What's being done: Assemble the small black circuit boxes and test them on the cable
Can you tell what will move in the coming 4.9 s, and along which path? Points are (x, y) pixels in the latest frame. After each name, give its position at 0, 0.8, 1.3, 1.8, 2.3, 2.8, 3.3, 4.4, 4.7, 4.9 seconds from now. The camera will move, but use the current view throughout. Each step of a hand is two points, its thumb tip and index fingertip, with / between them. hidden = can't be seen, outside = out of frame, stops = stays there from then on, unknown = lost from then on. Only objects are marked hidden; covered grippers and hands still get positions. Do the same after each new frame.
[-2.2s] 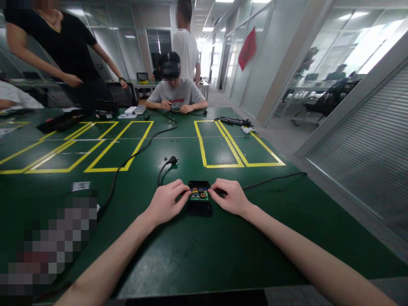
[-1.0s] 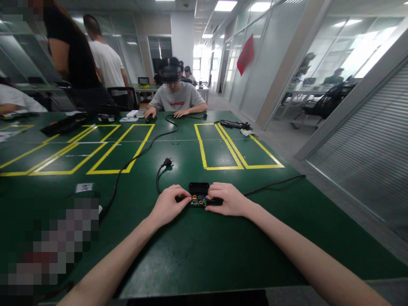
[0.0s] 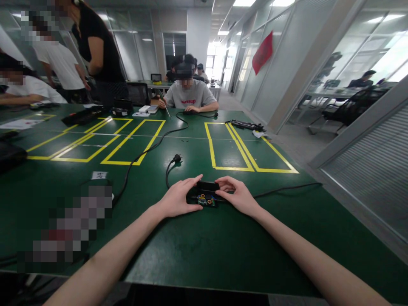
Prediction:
black plastic top cover: (208, 187) (207, 188) (207, 197) (208, 198) (211, 199) (209, 197) (210, 197) (267, 165) (267, 163) (271, 163)
black plastic bottom shell: (207, 205) (207, 205) (207, 203) (208, 203) (211, 204) (209, 202) (210, 202) (266, 168) stops
left hand: (200, 209)/(205, 175) (200, 208)/(205, 184) (201, 203)/(201, 196) (204, 206)/(208, 194) (207, 205)/(209, 197) (208, 205)/(209, 192) (209, 205)/(212, 190) (207, 210)/(213, 203) stops
right hand: (215, 192)/(214, 184) (214, 194)/(213, 186) (212, 208)/(211, 197) (212, 204)/(212, 201) (209, 205)/(210, 198) (212, 204)/(210, 199) (213, 205)/(217, 201) (263, 167)/(270, 167) (268, 164)/(270, 163) (275, 162)/(273, 163)

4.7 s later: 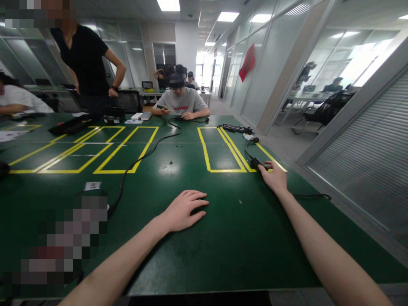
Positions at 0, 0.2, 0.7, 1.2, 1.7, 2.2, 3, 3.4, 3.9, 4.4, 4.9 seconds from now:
circuit board with black power cable: (256, 167) (256, 167) (256, 167) (256, 167) (258, 168) (259, 167) (204, 211) (206, 205) (206, 206) (206, 202) (205, 201)
black plastic top cover: (258, 164) (262, 163) (264, 165) (263, 163) (260, 167) (262, 168) (230, 182) (205, 193) (202, 188) stops
black plastic bottom shell: (257, 168) (256, 170) (256, 170) (256, 170) (257, 172) (257, 170) (206, 215) stops
right hand: (259, 165)/(262, 163) (266, 163)/(264, 163) (256, 168)/(261, 164) (256, 165)/(259, 163) (252, 169)/(253, 164) (256, 168)/(259, 164) (207, 218)/(198, 209) (209, 208)/(201, 202) (207, 213)/(202, 202) (208, 205)/(205, 198) (210, 204)/(202, 197)

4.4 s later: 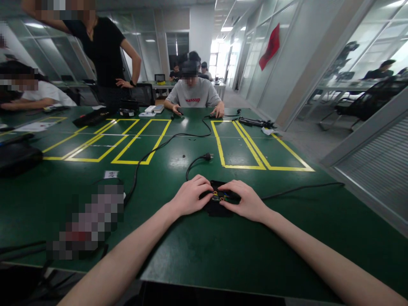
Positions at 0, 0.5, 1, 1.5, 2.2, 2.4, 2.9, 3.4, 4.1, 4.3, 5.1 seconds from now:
black plastic top cover: (217, 184) (217, 184) (217, 184) (217, 184) (217, 184) (217, 184) (217, 184) (217, 180) (219, 186) (220, 186) (217, 194)
black plastic bottom shell: (221, 211) (221, 211) (221, 211) (221, 211) (219, 202) (219, 202) (218, 203) stops
left hand: (213, 194)/(214, 196) (210, 195)/(212, 192) (209, 189)/(209, 187) (213, 201)/(212, 202) (206, 194)/(207, 195) (204, 195)/(207, 197) (205, 196)/(205, 201) (212, 212)/(212, 176) (210, 208)/(213, 175) (210, 208)/(213, 174) (210, 206)/(207, 195)
right hand: (221, 201)/(218, 193) (224, 200)/(215, 192) (229, 191)/(228, 191) (233, 203)/(239, 206) (228, 196)/(229, 197) (228, 198)/(227, 196) (227, 201)/(229, 204) (228, 187)/(223, 174) (226, 191)/(220, 182) (226, 189)/(220, 183) (227, 198)/(223, 198)

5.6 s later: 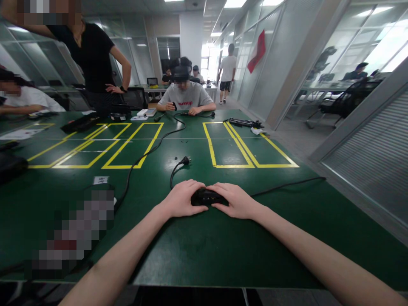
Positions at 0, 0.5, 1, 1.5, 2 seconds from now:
right hand: (213, 204)/(205, 191) (211, 200)/(210, 193) (211, 203)/(209, 194) (213, 203)/(209, 195) (217, 204)/(218, 198)

